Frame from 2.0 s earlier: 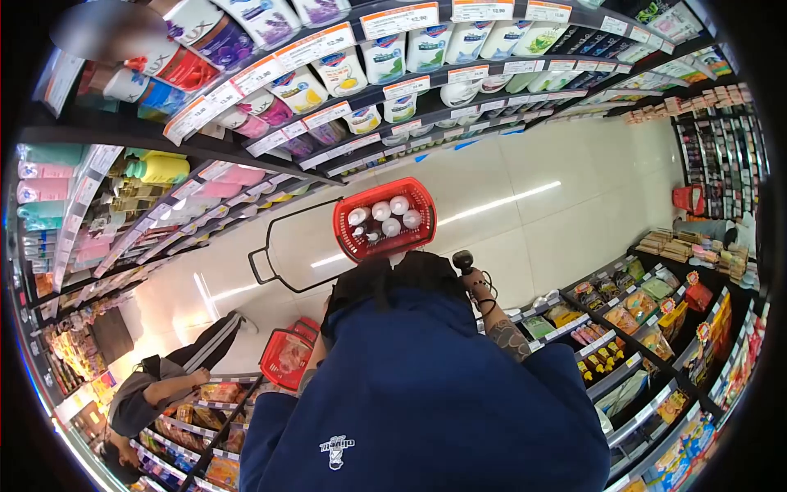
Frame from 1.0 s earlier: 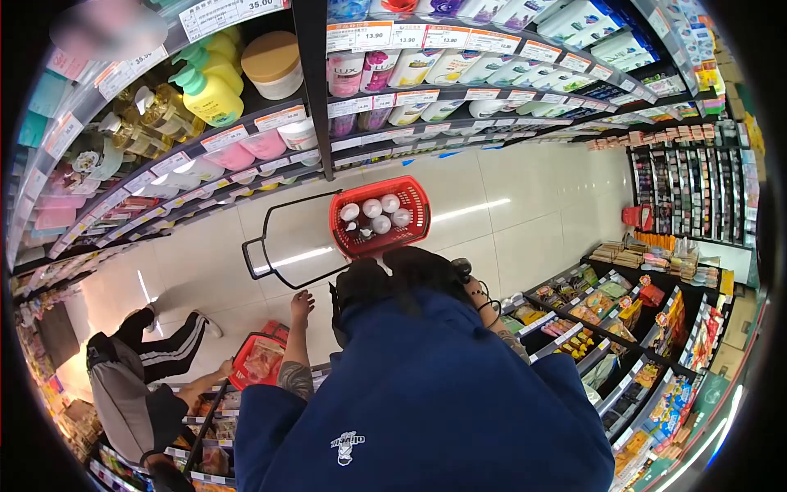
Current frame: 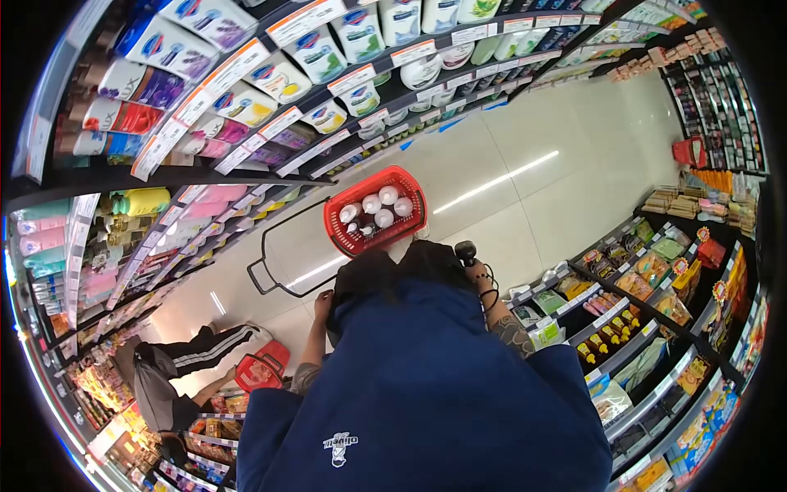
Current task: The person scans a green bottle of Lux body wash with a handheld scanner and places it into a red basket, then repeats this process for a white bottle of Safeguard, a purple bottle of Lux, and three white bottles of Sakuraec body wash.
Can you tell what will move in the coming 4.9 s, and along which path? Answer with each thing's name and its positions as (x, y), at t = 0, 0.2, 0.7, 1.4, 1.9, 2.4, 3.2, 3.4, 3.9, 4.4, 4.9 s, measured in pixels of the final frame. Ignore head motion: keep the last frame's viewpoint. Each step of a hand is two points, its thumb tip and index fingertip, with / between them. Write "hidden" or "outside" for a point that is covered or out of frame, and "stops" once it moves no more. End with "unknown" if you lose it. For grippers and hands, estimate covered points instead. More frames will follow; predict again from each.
green Lux pump bottle: (366, 226) (366, 226) (366, 226) (366, 226) (366, 226) (370, 225) (282, 213) (125, 236) hidden (78, 366) (73, 362)
black and orange handheld barcode scanner: (466, 253) (476, 251) (466, 234) (431, 244) (408, 244) (393, 234) (429, 138) (463, 109) hidden (109, 421) (164, 478)
left hand: (331, 290)/(330, 288) (339, 298)/(336, 295) (335, 291)/(334, 289) (365, 251)/(362, 251) (368, 221)/(367, 229) (368, 226)/(364, 232) (200, 327)/(162, 302) unknown
right hand: (461, 266)/(469, 263) (472, 267)/(477, 264) (463, 247)/(467, 245) (431, 259)/(439, 248) (414, 251)/(416, 242) (392, 242)/(398, 239) (413, 169)/(404, 144) (351, 191)/(385, 101) unknown

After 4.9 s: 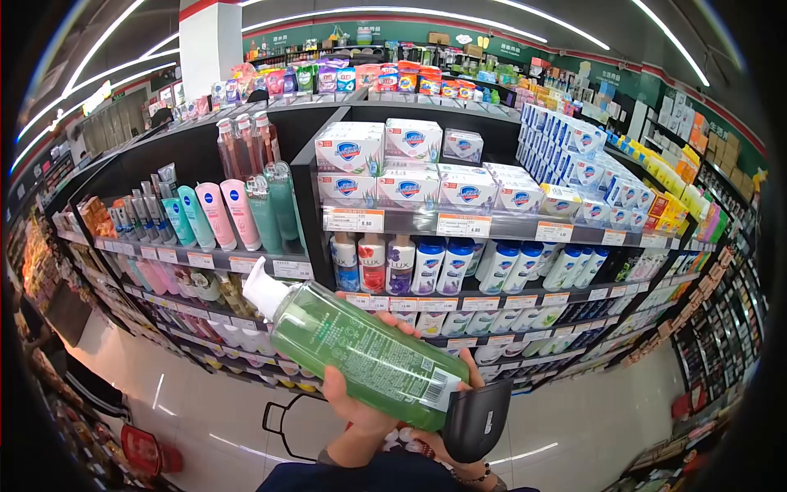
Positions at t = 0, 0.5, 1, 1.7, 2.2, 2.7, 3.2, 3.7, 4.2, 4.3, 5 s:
green Lux pump bottle: (363, 354) (346, 361) (347, 373) (349, 412) (317, 361) (319, 356) (323, 376) (352, 367) (333, 352) (340, 353) (364, 370)
black and orange handheld barcode scanner: (476, 419) (475, 390) (468, 375) (457, 371) (485, 386) (461, 427) (437, 387) (428, 453) (421, 431) (408, 442) (441, 402)
left hand: (312, 367)/(342, 297) (313, 402)/(337, 308) (380, 415)/(342, 324) (379, 442)/(333, 350) (297, 388)/(314, 313) (300, 381)/(329, 310) (322, 417)/(322, 321) (326, 354)/(339, 322) (300, 331)/(359, 314) (310, 335)/(359, 313) (372, 365)/(355, 344)
right hand: (402, 439)/(461, 372) (430, 441)/(443, 388) (464, 397)/(436, 377) (457, 397)/(430, 385) (441, 422)/(456, 387) (431, 466)/(434, 421) (406, 421)/(420, 379) (392, 432)/(397, 423) (407, 469)/(395, 434) (401, 475)/(392, 453) (425, 417)/(431, 414)

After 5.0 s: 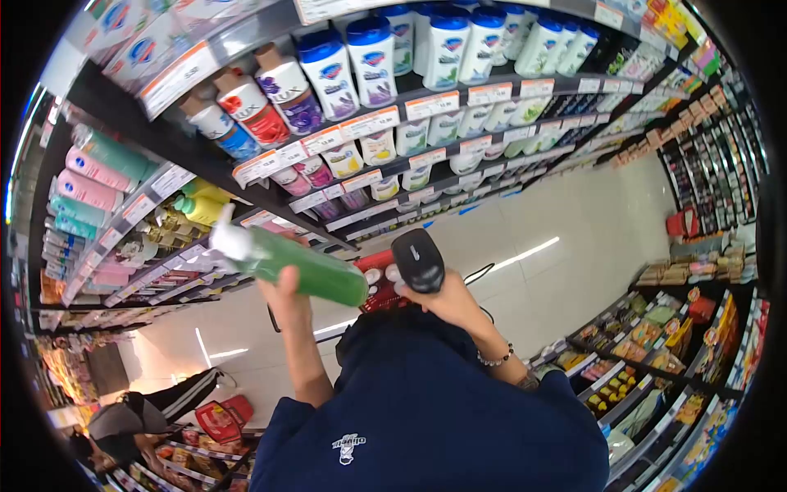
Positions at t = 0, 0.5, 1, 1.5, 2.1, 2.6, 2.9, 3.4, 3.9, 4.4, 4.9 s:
green Lux pump bottle: (295, 264) (394, 253) (390, 222) (388, 215) (393, 211) (387, 210) (383, 209) (383, 209) (383, 209) (383, 209) hidden
black and orange handheld barcode scanner: (418, 262) (446, 279) (452, 331) (448, 333) (447, 335) (448, 333) (447, 332) (443, 321) stops
left hand: (291, 266)/(272, 233) (397, 244)/(371, 243) (398, 218)/(376, 219) (398, 214)/(383, 214) (397, 203)/(380, 206) (395, 208)/(383, 208) (388, 272)/(381, 266) (382, 289)/(378, 281) (377, 289)/(374, 284) (376, 288)/(377, 282) (383, 290)/(381, 283)
right hand: (403, 292)/(411, 281) (437, 290)/(447, 288) (451, 338)/(456, 335) (450, 341)/(455, 333) (451, 344)/(455, 334) (451, 342)/(456, 334) (449, 340)/(454, 332) (446, 328)/(450, 320) stops

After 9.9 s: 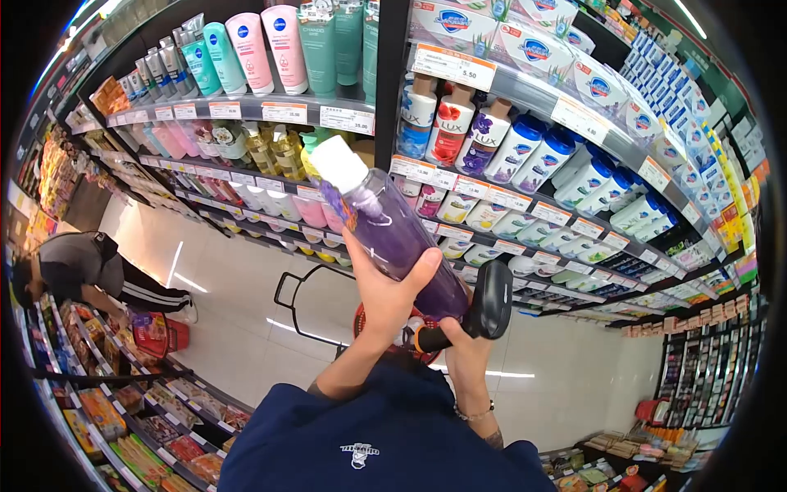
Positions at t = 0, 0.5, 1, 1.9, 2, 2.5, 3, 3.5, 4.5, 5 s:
purple Lux pump bottle: (396, 240) (407, 277) (418, 308) (413, 270) (411, 267) (399, 263) (397, 258) stops
black and orange handheld barcode scanner: (486, 305) (445, 310) (435, 359) (424, 400) (423, 401) (421, 401) (420, 401) (421, 401) (424, 396) (390, 399)
left hand: (425, 249)/(371, 206) (417, 275)/(382, 247) (418, 307)/(402, 297) (418, 269)/(403, 260) (417, 268)/(400, 258) (405, 263)/(389, 253) (398, 254)/(386, 242) (391, 247)/(382, 239) (298, 306)/(284, 290) (293, 294)/(277, 298)
right hand: (441, 322)/(467, 278) (427, 319)/(426, 305) (421, 360)/(425, 360) (417, 395)/(415, 397) (416, 396)/(413, 398) (414, 396)/(411, 399) (414, 396)/(412, 399) (414, 397)/(412, 400) (416, 394)/(414, 397) (381, 396)/(381, 399)

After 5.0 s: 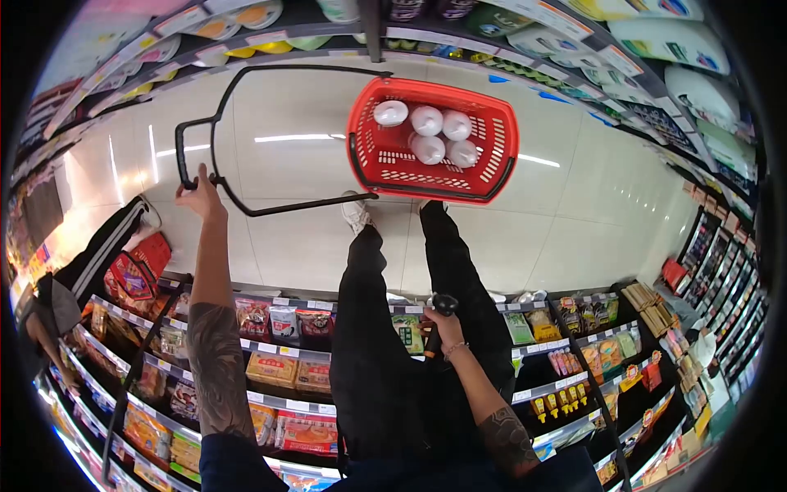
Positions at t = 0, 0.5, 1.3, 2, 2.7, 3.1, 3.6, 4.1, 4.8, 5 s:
black and orange handheld barcode scanner: (441, 311) (363, 325) (590, 394) outside (226, 482) (186, 470) (208, 467) (243, 481) (403, 423) (490, 388)
red shopping basket with black pull handle: (432, 140) (420, 138) (475, 168) (396, 164) (280, 142) (269, 139) (279, 136) (279, 132) (299, 135) (299, 135)
left hand: (205, 163)/(185, 184) (161, 150)/(190, 173) (356, 175)/(382, 174) (154, 138)/(167, 166) (93, 140)/(100, 148) (94, 159)/(99, 161) (105, 185)/(107, 177) (105, 191)/(102, 181) (128, 232)/(132, 224) (157, 258)/(161, 245)
right hand: (426, 309)/(426, 312) (343, 327)/(348, 332) (586, 389)/(581, 386) outside/(350, 489) (200, 464)/(210, 459) (160, 446)/(171, 444) (182, 447)/(193, 440) (220, 466)/(230, 458) (382, 415)/(384, 402) (455, 389)/(451, 380)

